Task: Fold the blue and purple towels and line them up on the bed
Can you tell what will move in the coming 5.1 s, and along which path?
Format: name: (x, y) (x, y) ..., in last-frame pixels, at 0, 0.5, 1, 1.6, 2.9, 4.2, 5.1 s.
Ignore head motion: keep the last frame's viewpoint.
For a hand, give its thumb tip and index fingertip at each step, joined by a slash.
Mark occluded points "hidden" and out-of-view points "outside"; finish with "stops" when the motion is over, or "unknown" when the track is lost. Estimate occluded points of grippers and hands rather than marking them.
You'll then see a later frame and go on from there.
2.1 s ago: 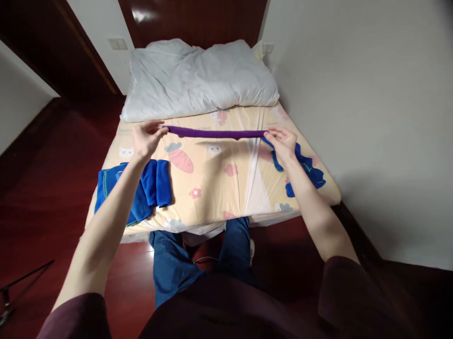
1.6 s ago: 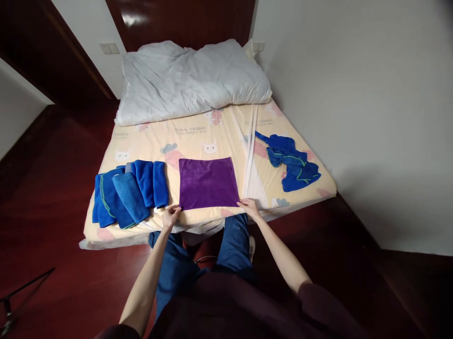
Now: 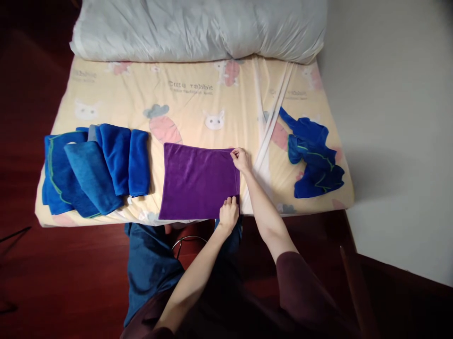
left hand: (236, 205)/(235, 202) (237, 206)/(239, 203) (240, 210)/(242, 207) (197, 159)/(193, 147) (184, 174)/(180, 161) (159, 212)/(167, 207) (161, 204)/(163, 204)
right hand: (232, 153)/(231, 153) (236, 151)/(233, 151) (239, 148)/(235, 149) (223, 159)/(225, 149) (225, 170)/(229, 158) (242, 216)/(234, 206) (241, 207)/(240, 210)

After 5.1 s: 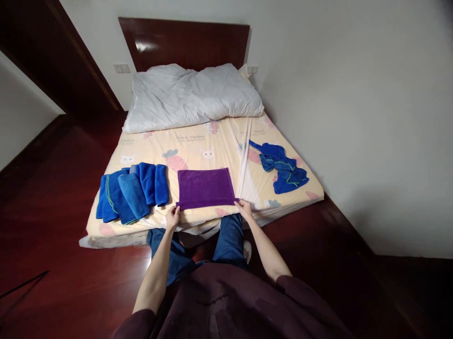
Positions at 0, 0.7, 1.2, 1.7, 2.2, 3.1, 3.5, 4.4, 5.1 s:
purple towel: (206, 188) (206, 188) (205, 189) (206, 188) (204, 191) (204, 198) stops
left hand: (179, 207)/(180, 209) (179, 206)/(180, 207) (196, 218)/(195, 206) (190, 213)/(193, 204) (184, 215)/(191, 207) (172, 224)/(180, 216) (176, 217)/(177, 213) (175, 210)/(172, 209) (183, 217)/(186, 208)
right hand: (236, 203)/(236, 206) (235, 198)/(237, 204) (223, 213)/(219, 203) (226, 209)/(220, 200) (228, 208)/(220, 204) (237, 213)/(230, 209) (234, 209)/(232, 206) (237, 204)/(238, 200) (231, 212)/(227, 203)

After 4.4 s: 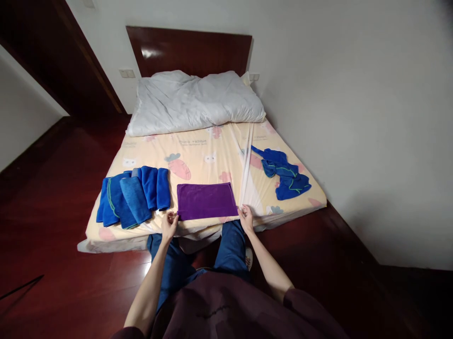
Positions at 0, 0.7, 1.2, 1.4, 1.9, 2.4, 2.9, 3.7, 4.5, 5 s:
left hand: (178, 215)/(174, 213) (185, 222)/(188, 213) (180, 219)/(189, 208) (178, 225)/(187, 214) (178, 229)/(186, 216) (179, 218)/(180, 215) (179, 207)/(178, 209) (202, 221)/(202, 208) (187, 212)/(195, 205) (179, 219)/(186, 210)
right hand: (240, 209)/(241, 206) (234, 217)/(230, 209) (233, 212)/(228, 206) (235, 216)/(228, 209) (236, 219)/(229, 210) (234, 211)/(232, 207) (233, 200)/(233, 203) (217, 217)/(214, 206) (227, 210)/(218, 199) (235, 209)/(227, 201)

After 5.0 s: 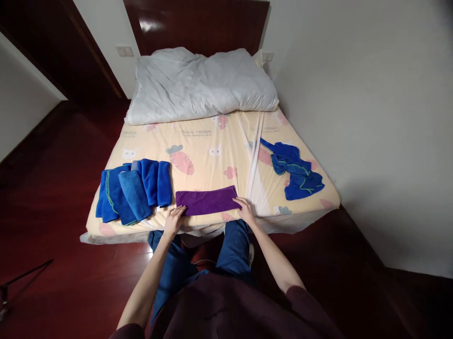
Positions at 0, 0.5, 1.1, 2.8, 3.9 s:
purple towel: (207, 202) (207, 197) (207, 196) (211, 197) (145, 197)
left hand: (180, 217)/(187, 207) (180, 199)/(178, 196) (203, 216)/(204, 204) unknown
right hand: (240, 208)/(231, 199) (235, 193)/(236, 193) (214, 209)/(211, 198) (231, 198)/(228, 192) unknown

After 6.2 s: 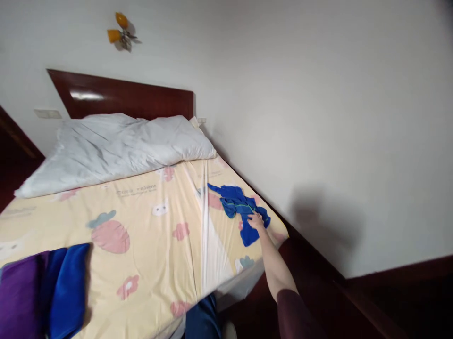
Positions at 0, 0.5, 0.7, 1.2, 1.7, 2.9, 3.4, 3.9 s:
blue towel with green trim: (241, 207) (241, 215) (242, 220) outside outside outside hidden outside

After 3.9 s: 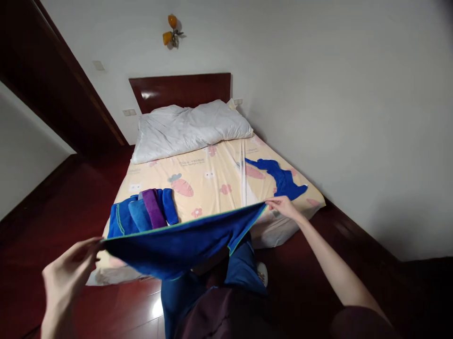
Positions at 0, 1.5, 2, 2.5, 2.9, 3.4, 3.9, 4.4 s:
blue towel with green trim: (185, 243) (231, 199) (221, 166) (220, 195) stops
left hand: (110, 235)/(108, 234) (176, 177)/(171, 179) (164, 168)/(165, 168) (181, 224)/(184, 224) (182, 238)/(187, 237) (204, 209)/(204, 203) (210, 189)/(207, 183) (193, 188)/(189, 183)
right hand: (265, 203)/(263, 202) (277, 158)/(280, 157) (276, 154)/(274, 152) (271, 200)/(268, 202) (277, 210)/(272, 212) (243, 197)/(241, 192) (211, 188)/(211, 181) (235, 178)/(236, 174)

